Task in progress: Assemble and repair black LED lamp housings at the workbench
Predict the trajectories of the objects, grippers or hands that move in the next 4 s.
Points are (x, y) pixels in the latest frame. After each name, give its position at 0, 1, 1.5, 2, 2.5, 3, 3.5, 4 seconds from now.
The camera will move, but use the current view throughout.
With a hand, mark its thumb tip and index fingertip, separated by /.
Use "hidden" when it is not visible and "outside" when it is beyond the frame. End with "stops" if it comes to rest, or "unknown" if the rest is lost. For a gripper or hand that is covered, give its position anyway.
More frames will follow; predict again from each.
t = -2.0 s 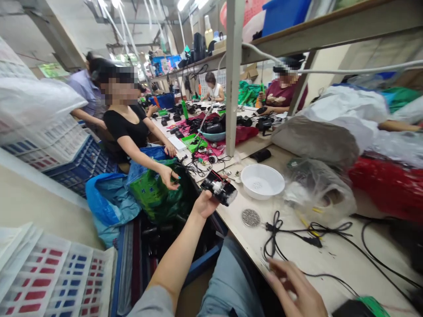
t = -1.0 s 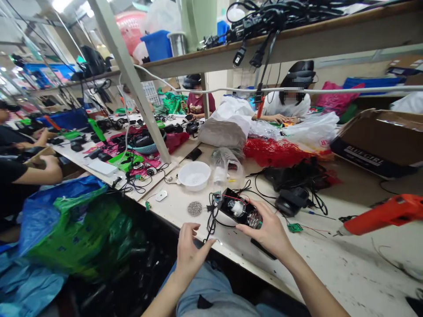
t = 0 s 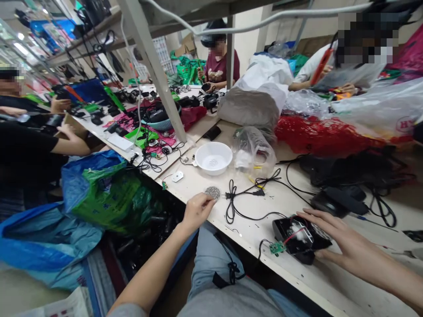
open black lamp housing with wired circuit board: (301, 238) (316, 233) stops
roll of masking tape: hidden hidden hidden hidden (276, 183) (272, 184) (238, 198) (240, 201)
clear plastic bag: (254, 153) (254, 153) (251, 147) (246, 147) (251, 146) stops
left hand: (214, 199)/(213, 202) (248, 186)/(250, 189) (272, 178)/(272, 168) (261, 175)/(248, 169) (276, 192)/(277, 186) (282, 205)/(278, 201) (252, 211)/(248, 209) (254, 211)/(253, 197)
right hand: (314, 245)/(298, 214) (260, 182)/(259, 182) (257, 156)/(260, 153) (264, 163)/(265, 162) (292, 185)/(287, 187) (295, 192)/(290, 197) (262, 205)/(254, 199) (264, 206)/(261, 216)

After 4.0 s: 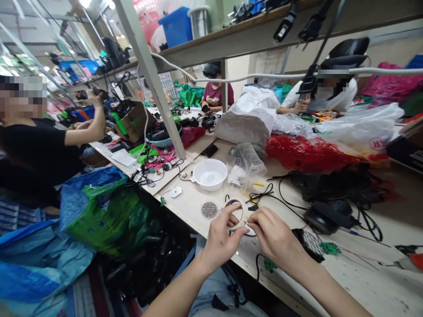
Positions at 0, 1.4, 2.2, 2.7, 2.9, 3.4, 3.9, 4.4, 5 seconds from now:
open black lamp housing with wired circuit board: (309, 245) (309, 245) (308, 243) (315, 240) (320, 240) (319, 240) (319, 237) (318, 236) (317, 234)
roll of masking tape: (233, 215) (262, 184) (260, 188) stops
left hand: (245, 224)/(244, 211) (270, 193)/(284, 181) (290, 274)/(279, 253) (282, 254)/(281, 247) (286, 256)/(286, 251) (292, 254)/(289, 252) (287, 250)/(288, 247) (286, 244)/(286, 239) (282, 243)/(282, 237)
right hand: (253, 219)/(251, 229) (332, 228)/(330, 228) (310, 266)/(309, 268) (297, 257)/(293, 255) (293, 254)/(292, 246) (292, 252)/(293, 247) (302, 258)/(284, 248) (297, 249)/(290, 255) (293, 248)/(284, 252)

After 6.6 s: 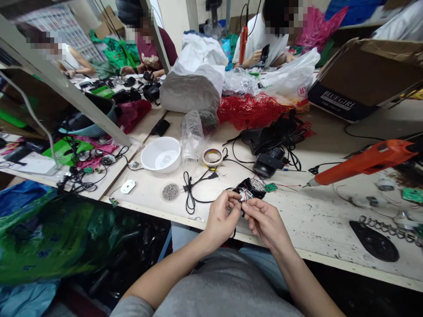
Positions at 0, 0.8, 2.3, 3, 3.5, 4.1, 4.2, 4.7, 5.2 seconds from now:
open black lamp housing with wired circuit board: (250, 190) (251, 191) (251, 192) (248, 199) (246, 199) (245, 202) (244, 202) (242, 204) (234, 204)
left hand: (239, 205)/(240, 199) (239, 205)/(240, 199) (237, 212)/(234, 196) (237, 217)/(230, 202) (229, 206)/(221, 194) (243, 202)/(237, 188) (243, 201)/(237, 188) (241, 202)/(234, 187) (232, 204)/(230, 188)
right hand: (241, 203)/(243, 208) (240, 203)/(243, 212) (248, 204)/(239, 208) (268, 201)/(264, 199) (256, 202)/(253, 203) (257, 197)/(254, 198) (258, 197)/(253, 198) (256, 198)/(249, 195) (247, 200)/(240, 194)

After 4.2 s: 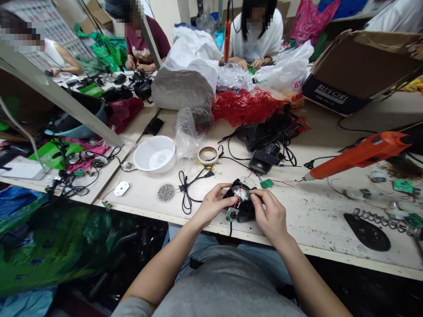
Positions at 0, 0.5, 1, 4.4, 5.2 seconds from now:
open black lamp housing with wired circuit board: (241, 200) (239, 202) (230, 203) hidden hidden
black lamp housing with bracket and cord: (264, 158) (264, 158) (264, 158) (264, 158) (261, 137)
left hand: (239, 199)/(233, 186) (237, 200)/(230, 185) (228, 203)/(226, 187) (120, 154)/(117, 153) (259, 134)/(244, 138)
right hand: (254, 194)/(249, 195) (252, 196)/(245, 192) (243, 198)/(236, 193) (268, 224)/(264, 218) (285, 226)/(277, 224)

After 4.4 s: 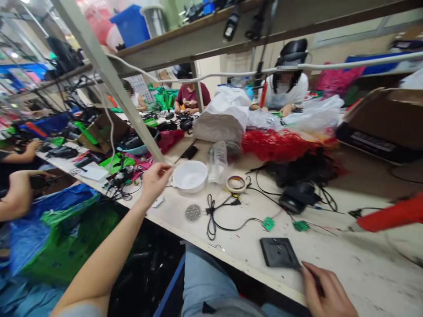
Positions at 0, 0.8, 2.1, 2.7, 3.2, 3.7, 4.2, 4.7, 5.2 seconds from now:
black lamp housing with bracket and cord: (297, 197) (298, 175) (234, 210) (202, 219) (256, 227) (266, 235) (251, 219) (252, 233) (263, 248)
black square plastic base: (280, 253) (280, 253) (283, 249) (298, 253) stops
black power cord with green circuit board: (218, 212) (218, 212) (218, 212) (231, 205) (227, 202) stops
left hand: (171, 171)/(169, 169) (292, 171)/(276, 172) (213, 211)/(210, 198) (181, 221)/(185, 210) (244, 229)/(235, 219) (253, 233)/(247, 206) (243, 233)/(223, 198) (242, 208)/(246, 211) (271, 216)/(262, 226)
right hand: (308, 274)/(302, 267) (332, 284)/(320, 278) (273, 255)/(274, 231) (244, 213)/(239, 213) (277, 196)/(251, 198) (272, 214)/(274, 218) (283, 202)/(276, 207) (263, 263)/(250, 257) outside/(270, 293)

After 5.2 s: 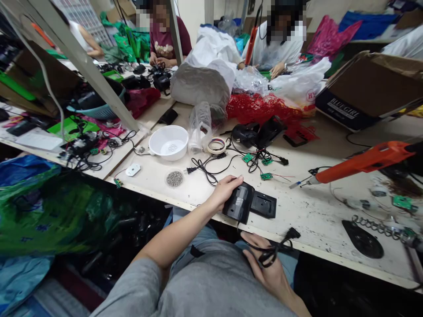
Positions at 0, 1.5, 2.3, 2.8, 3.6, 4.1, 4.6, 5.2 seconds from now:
black lamp housing with bracket and cord: (239, 202) (237, 199) (239, 197) (238, 196) (233, 190) (231, 194) (225, 191) (239, 193)
orange electric screwdriver: (364, 162) (364, 162) (364, 162) (340, 172) (320, 174) (326, 180) (332, 181) (331, 186)
left hand: (248, 175)/(239, 185) (240, 209)/(225, 185) (242, 215)/(232, 189) (241, 213)/(229, 189) (234, 198)/(220, 186) (224, 193)/(220, 196) (227, 196)/(211, 188) (246, 205)/(235, 181)
right hand: (247, 248)/(241, 233) (236, 212)/(233, 196) unknown

